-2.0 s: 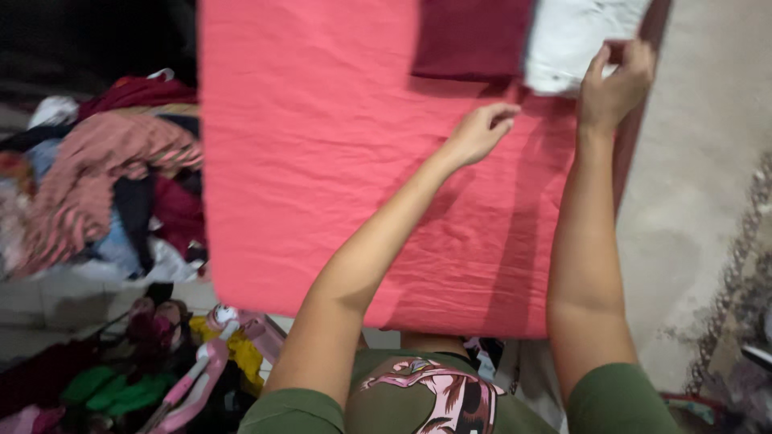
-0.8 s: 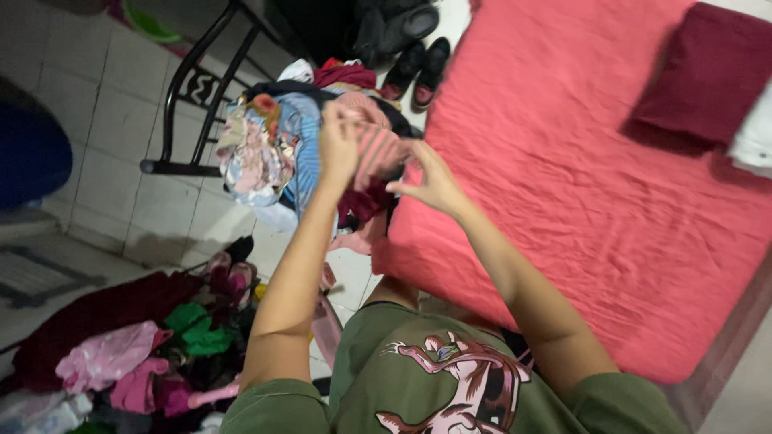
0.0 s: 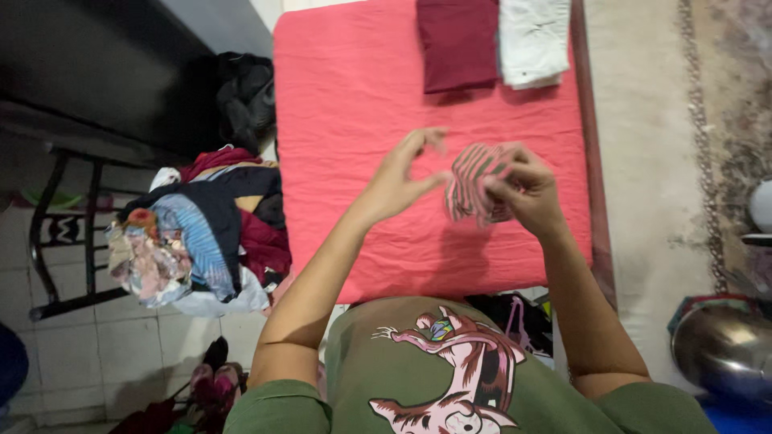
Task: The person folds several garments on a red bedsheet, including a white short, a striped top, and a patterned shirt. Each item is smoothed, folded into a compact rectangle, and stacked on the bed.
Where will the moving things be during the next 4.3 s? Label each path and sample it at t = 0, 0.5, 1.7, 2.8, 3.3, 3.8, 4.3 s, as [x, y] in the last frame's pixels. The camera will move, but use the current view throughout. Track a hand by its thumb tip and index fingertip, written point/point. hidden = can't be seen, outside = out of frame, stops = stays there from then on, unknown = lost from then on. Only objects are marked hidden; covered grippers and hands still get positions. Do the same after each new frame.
pink and green striped top: [476, 181] [482, 206] [444, 155] [444, 220] [434, 217] [436, 219] [449, 225]
left hand: [448, 175]/[438, 153] [467, 181]/[467, 134] [342, 148]/[316, 144] [325, 181]/[323, 186] [421, 215]/[423, 197] [421, 207]/[422, 192] [419, 202]/[399, 190]
right hand: [487, 181]/[497, 186] [493, 190]/[503, 199] [567, 155]/[579, 139] [560, 192]/[565, 200] [447, 208]/[443, 199] [455, 194]/[455, 190] [521, 187]/[525, 180]

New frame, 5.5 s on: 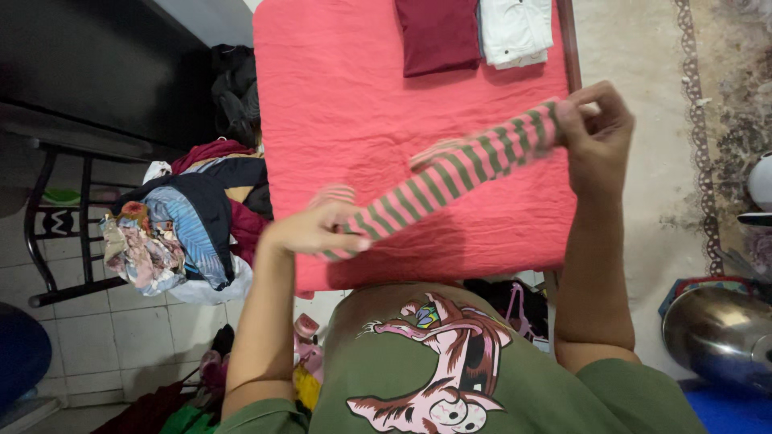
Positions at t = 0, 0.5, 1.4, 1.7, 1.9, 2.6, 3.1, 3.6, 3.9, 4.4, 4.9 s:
pink and green striped top: [444, 181] [390, 185] [444, 183] [465, 178] [472, 164] [440, 302] [415, 212] [406, 205] [406, 205] [412, 207] [414, 193]
left hand: [366, 242]/[364, 232] [427, 187]/[416, 201] [324, 182]/[319, 175] [307, 181]/[284, 179] [292, 188]/[287, 175] [263, 312]/[279, 292] [315, 169]/[309, 164] [314, 193]/[294, 188] [327, 254]/[301, 250] [320, 263]/[317, 264] [320, 229]/[323, 217]
right hand: [556, 104]/[562, 112] [429, 198]/[444, 160] [571, 177]/[559, 166] [648, 162]/[642, 160] [661, 159]/[655, 163] [640, 246]/[640, 256] [520, 142]/[520, 143] [501, 184]/[508, 185] [486, 251]/[506, 249] [512, 256]/[516, 263] [534, 221]/[526, 222]

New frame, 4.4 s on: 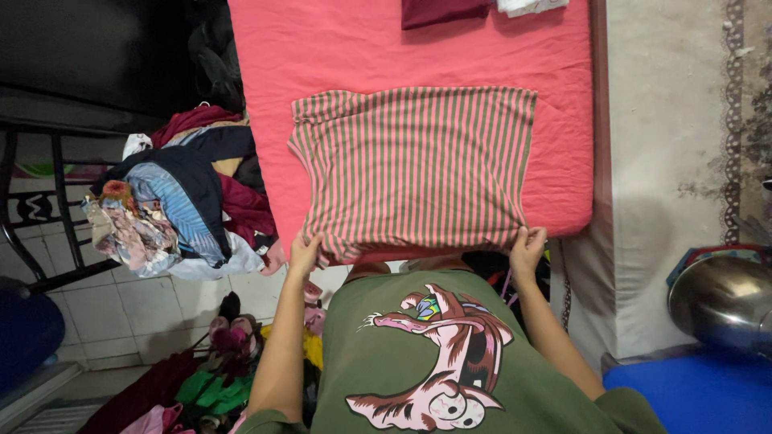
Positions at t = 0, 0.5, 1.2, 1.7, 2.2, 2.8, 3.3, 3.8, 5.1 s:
pink and green striped top: [415, 171] [418, 158] [416, 105] [415, 132] [416, 134] [418, 134] [419, 139] [419, 143] [419, 123]
left hand: [320, 233]/[318, 233] [317, 201]/[320, 187] [290, 162]/[275, 142] [330, 222]/[304, 201] [348, 232]/[344, 215] [360, 229]/[346, 231] [359, 233]/[352, 225] [338, 239]/[344, 229] [321, 173]/[301, 154]
right hand: [522, 223]/[525, 230] [548, 186]/[539, 188] [579, 144]/[585, 147] [526, 192]/[533, 192] [522, 202]/[533, 200] [527, 205]/[537, 202] [524, 214]/[542, 194] [528, 231]/[527, 223] [522, 156]/[547, 140]

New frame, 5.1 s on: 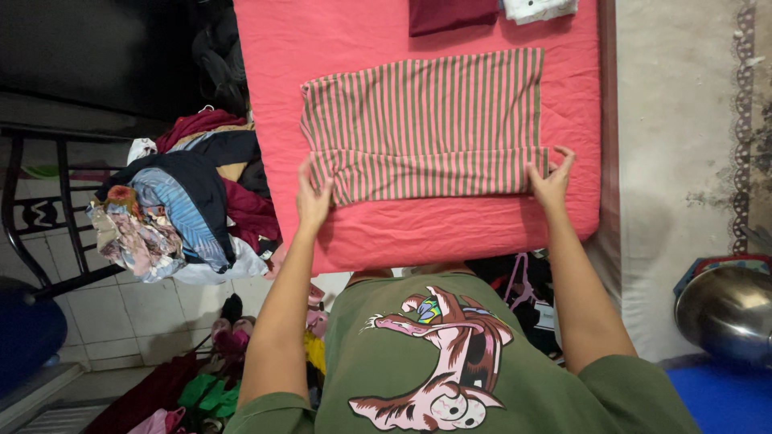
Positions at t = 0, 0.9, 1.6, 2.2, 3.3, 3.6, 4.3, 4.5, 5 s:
left hand: [327, 181]/[308, 162] [317, 214]/[322, 189] [331, 179]/[322, 169] [335, 198]/[310, 199] [344, 186]/[337, 171] [394, 182]/[395, 172] [351, 174]/[351, 161] [344, 179]/[337, 159] [327, 172]/[328, 166]
right hand: [528, 164]/[554, 147] [544, 186]/[535, 164] [527, 157]/[528, 149] [524, 171]/[549, 171] [500, 169]/[501, 165] [449, 180]/[445, 172] [519, 161]/[524, 153] [523, 156]/[526, 142] [373, 171]/[358, 151]

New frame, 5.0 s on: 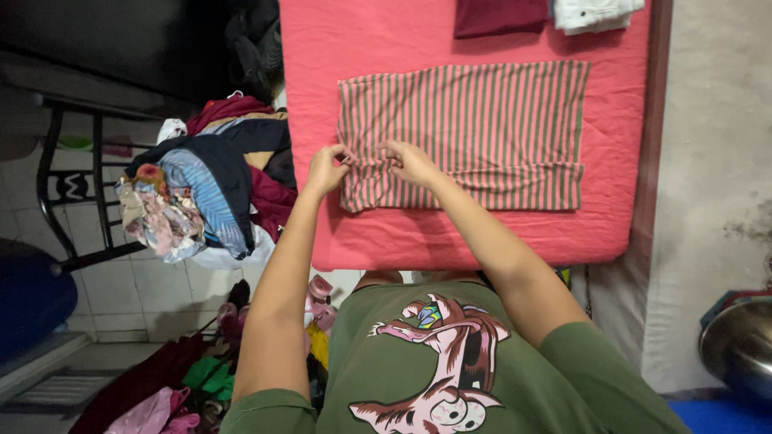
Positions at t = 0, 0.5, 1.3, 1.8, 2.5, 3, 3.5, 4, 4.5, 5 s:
left hand: [348, 166]/[349, 160] [348, 181]/[350, 175] [378, 191]/[381, 173] [391, 208]/[393, 180] [375, 169]/[368, 162] [364, 172]/[359, 169] [412, 187]/[419, 157] [377, 193]/[373, 160] [399, 74]/[395, 57] [375, 100]/[374, 90]
right hand: [394, 169]/[381, 148] [399, 179]/[394, 173] [406, 196]/[398, 168] [515, 191]/[521, 163] [548, 165]/[556, 154] [551, 163]/[560, 163] [485, 175]/[494, 146] [529, 181]/[539, 149] [526, 85]/[519, 69] [524, 78]/[528, 59]

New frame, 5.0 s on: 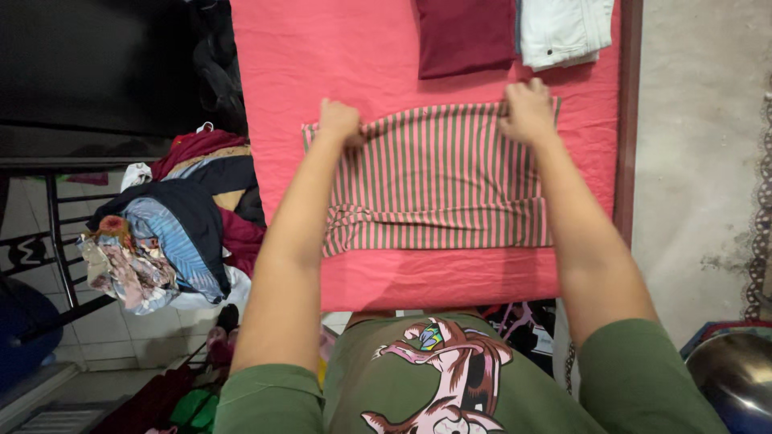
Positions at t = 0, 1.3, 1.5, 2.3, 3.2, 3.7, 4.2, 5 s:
pink and green striped top: [434, 177] [438, 207] [443, 207] [445, 208] [431, 202] stops
left hand: [355, 142]/[354, 130] [335, 224]/[331, 201] [327, 221]/[328, 205] [325, 205]/[315, 193] [373, 209]/[374, 191] [345, 200]/[351, 187] [341, 213]/[340, 197] [385, 202]/[369, 170]
right hand: [505, 119]/[509, 100] [463, 184]/[450, 175] [379, 213]/[364, 202] [389, 198]/[388, 184] [522, 211]/[523, 191] [548, 204]/[544, 198] [542, 209]/[544, 206] [505, 187]/[519, 156]

